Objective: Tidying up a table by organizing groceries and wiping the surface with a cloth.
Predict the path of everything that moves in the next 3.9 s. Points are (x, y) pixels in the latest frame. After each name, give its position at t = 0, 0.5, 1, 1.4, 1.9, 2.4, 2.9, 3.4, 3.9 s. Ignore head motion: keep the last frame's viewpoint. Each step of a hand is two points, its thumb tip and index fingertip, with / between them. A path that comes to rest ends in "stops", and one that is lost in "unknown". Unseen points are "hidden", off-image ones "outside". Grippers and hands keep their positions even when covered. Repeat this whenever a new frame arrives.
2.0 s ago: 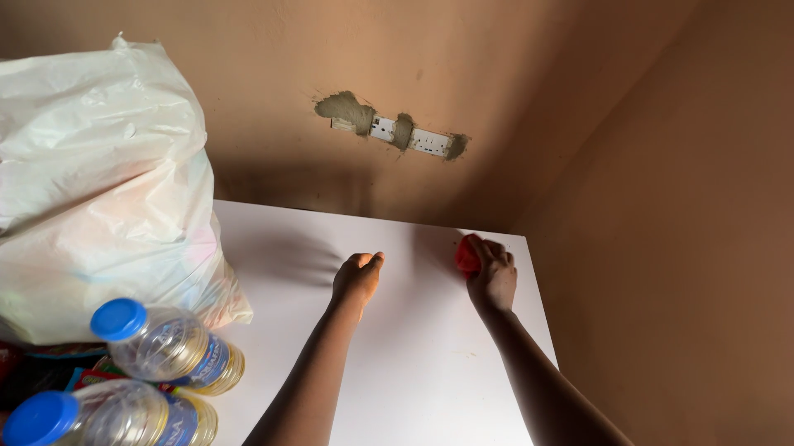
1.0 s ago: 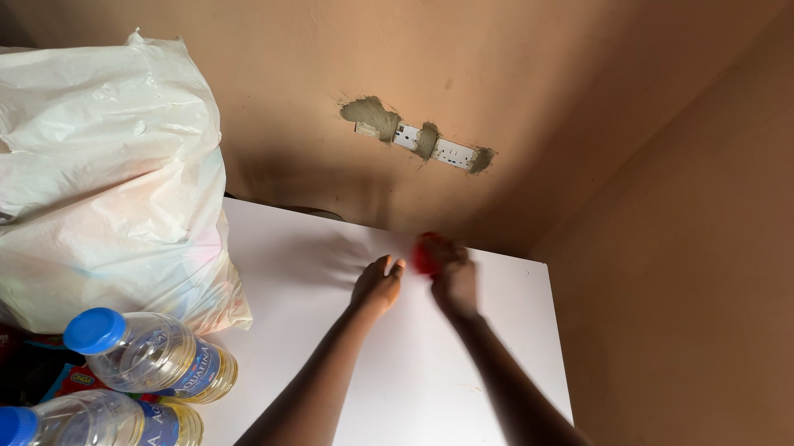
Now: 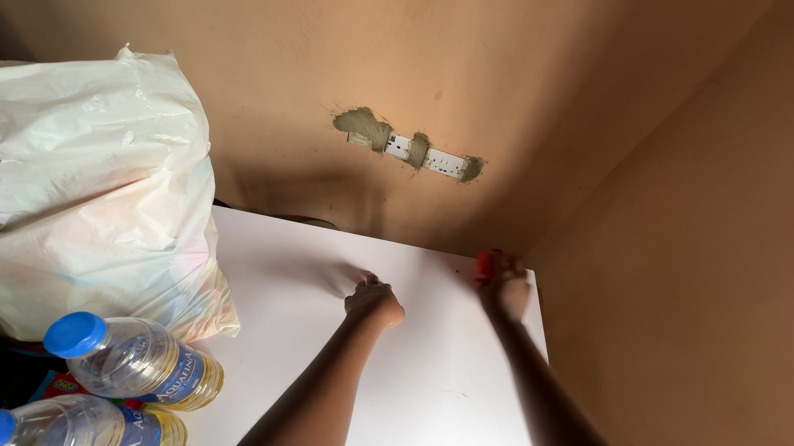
red cloth: (489, 266) (474, 288) (414, 289) (446, 268) (515, 294) (481, 285) (478, 288) (371, 272) (312, 230)
left hand: (378, 317)/(380, 289) (368, 317)/(377, 288) (372, 325)/(382, 289) (363, 323)/(375, 289) (368, 326)/(375, 289) (395, 311)/(380, 294) (403, 292)/(394, 285) (356, 264)/(345, 252) (300, 235)/(281, 220)
right hand: (482, 280)/(489, 257) (475, 297)/(470, 275) (420, 302)/(404, 287) (449, 281)/(441, 258) (505, 305)/(510, 283) (479, 300)/(478, 271) (474, 297)/(472, 273) (376, 290)/(361, 265) (310, 237)/(303, 214)

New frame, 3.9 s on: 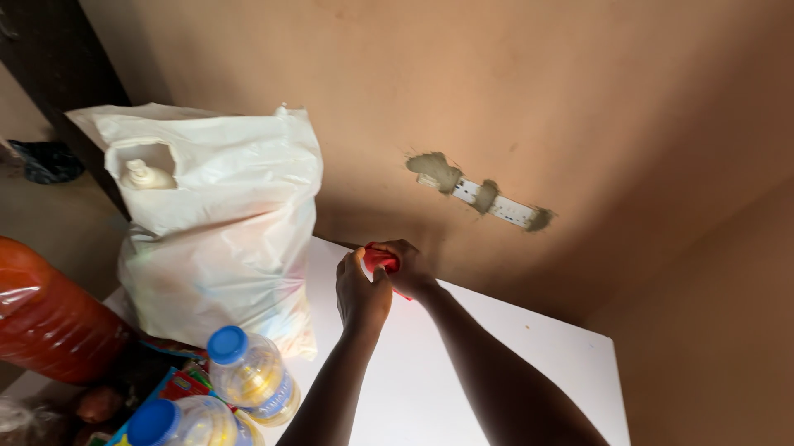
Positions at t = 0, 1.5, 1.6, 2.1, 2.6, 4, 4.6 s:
red cloth: (382, 263) (404, 353) (423, 335) (473, 337) (489, 343) (476, 432) outside
left hand: (378, 268)/(360, 251) (412, 313)/(405, 304) (417, 314)/(410, 306) (441, 325)/(435, 318) (461, 349)/(455, 342) (476, 413)/(471, 404) (460, 444)/(457, 432)
right hand: (380, 269)/(375, 246) (385, 357)/(380, 323) (414, 355)/(407, 340) (438, 334)/(454, 319) (486, 367)/(481, 348) outside/(470, 419) outside/(556, 424)

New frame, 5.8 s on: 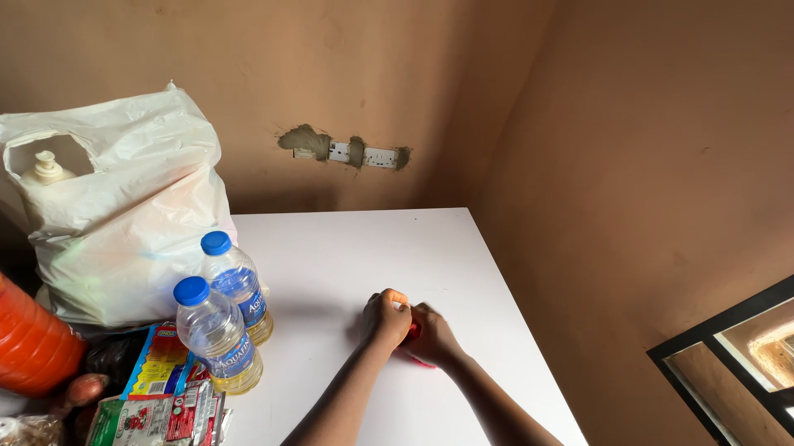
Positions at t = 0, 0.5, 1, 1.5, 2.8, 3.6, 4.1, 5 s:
red cloth: (413, 336) (465, 278) (479, 299) (490, 327) (429, 379) (510, 388) (450, 381) (413, 427)
left hand: (405, 306)/(403, 302) (412, 307)/(410, 305) (407, 314)/(405, 310) (409, 323)/(409, 318) (403, 387)/(394, 371) (389, 417)/(393, 390) (378, 411)/(391, 379) (393, 391)/(392, 372)
right hand: (395, 345)/(400, 323) (472, 287)/(459, 258) (494, 316)/(479, 287) (501, 341)/(494, 314) (440, 395)/(434, 354) (498, 415)/(517, 383) (444, 376)/(444, 364) (413, 442)/(411, 400)

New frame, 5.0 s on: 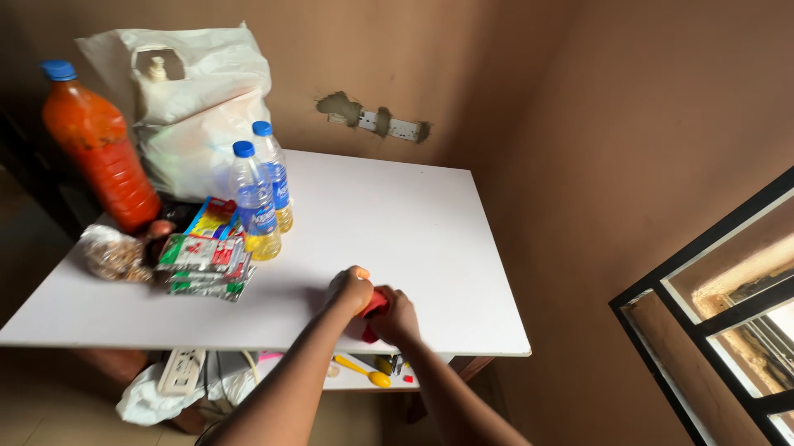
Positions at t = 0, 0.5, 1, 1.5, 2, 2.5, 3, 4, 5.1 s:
red cloth: (375, 308) (469, 294) (373, 303) (339, 277) (394, 250) (301, 290) (386, 231) (294, 302) (348, 338)
left hand: (364, 283)/(367, 275) (360, 299)/(364, 287) (340, 296)/(345, 282) (292, 269)/(297, 259) (286, 259)/(295, 248) (293, 250)/(301, 242) (292, 234)/(299, 227) (299, 251)/(307, 243) (324, 274)/(325, 267)
right hand: (373, 319)/(376, 289) (470, 318)/(479, 286) (363, 327)/(381, 297) (338, 283)/(342, 267) (392, 269)/(406, 241) (311, 296)/(301, 270) (384, 245)/(394, 217) (310, 302)/(288, 287) (365, 336)/(338, 331)

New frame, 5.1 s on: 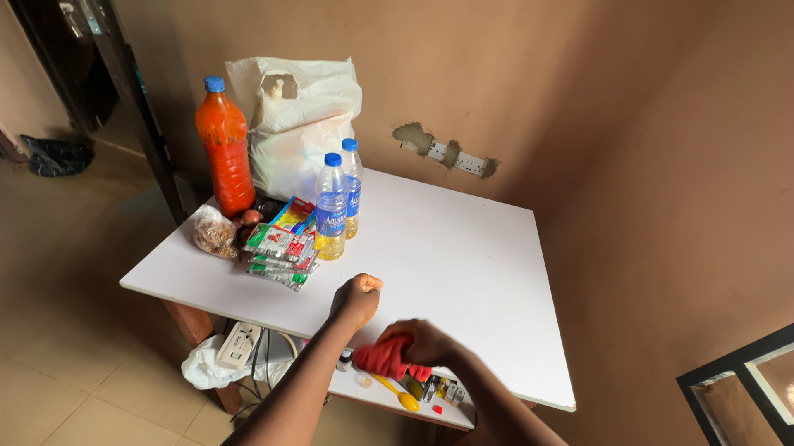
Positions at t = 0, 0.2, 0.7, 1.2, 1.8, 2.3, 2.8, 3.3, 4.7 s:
red cloth: (388, 358) (399, 313) (384, 237) (374, 215) (404, 228) (411, 213) (413, 198) (403, 206) (421, 238)
left hand: (376, 290)/(378, 285) (378, 280)/(365, 273) (382, 219)/(380, 229) (376, 211)/(368, 205) (384, 203)/(389, 212) (407, 190)/(408, 209) (415, 187)/(410, 201) (391, 194)/(372, 208) (391, 225)/(388, 229)
right hand: (405, 360)/(380, 349) (412, 321)/(394, 298) (388, 250)/(388, 214) (386, 211)/(385, 225) (397, 224)/(429, 227) (410, 199)/(433, 187) (410, 191)/(424, 177) (402, 217)/(413, 193) (433, 242)/(418, 223)

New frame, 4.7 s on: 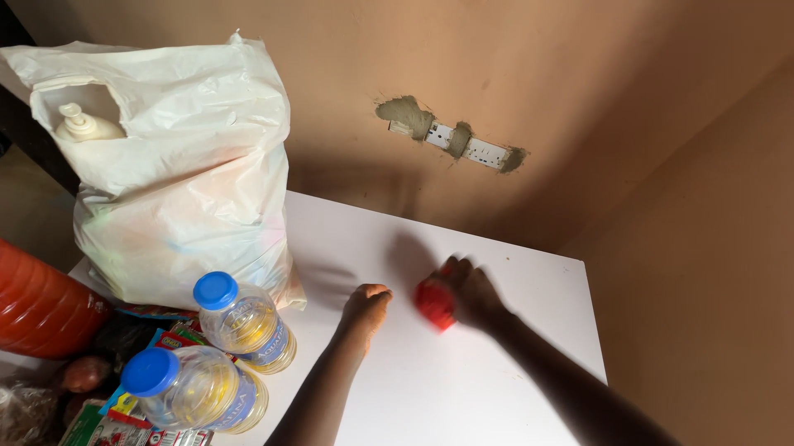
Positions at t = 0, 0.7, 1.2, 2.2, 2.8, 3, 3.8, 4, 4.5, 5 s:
red cloth: (435, 302) (381, 279) (341, 244) (534, 289) (437, 254) (418, 261) (555, 312) (569, 335) (538, 360) (416, 389)
left hand: (389, 293)/(385, 290) (360, 258)/(352, 257) (360, 242)/(350, 235) (443, 270)/(437, 268) (464, 269)/(424, 246) (444, 275)/(416, 254) (498, 301)/(485, 292) (502, 312)/(490, 303) (482, 339)/(473, 326) (395, 353)/(403, 333)
right hand: (453, 308)/(430, 280) (338, 326)/(333, 286) (324, 267)/(319, 247) (523, 301)/(525, 278) (430, 268)/(435, 245) (412, 284)/(413, 259) (539, 310)/(560, 291) (559, 333)/(575, 315) (523, 350)/(546, 340) (402, 348)/(420, 339)

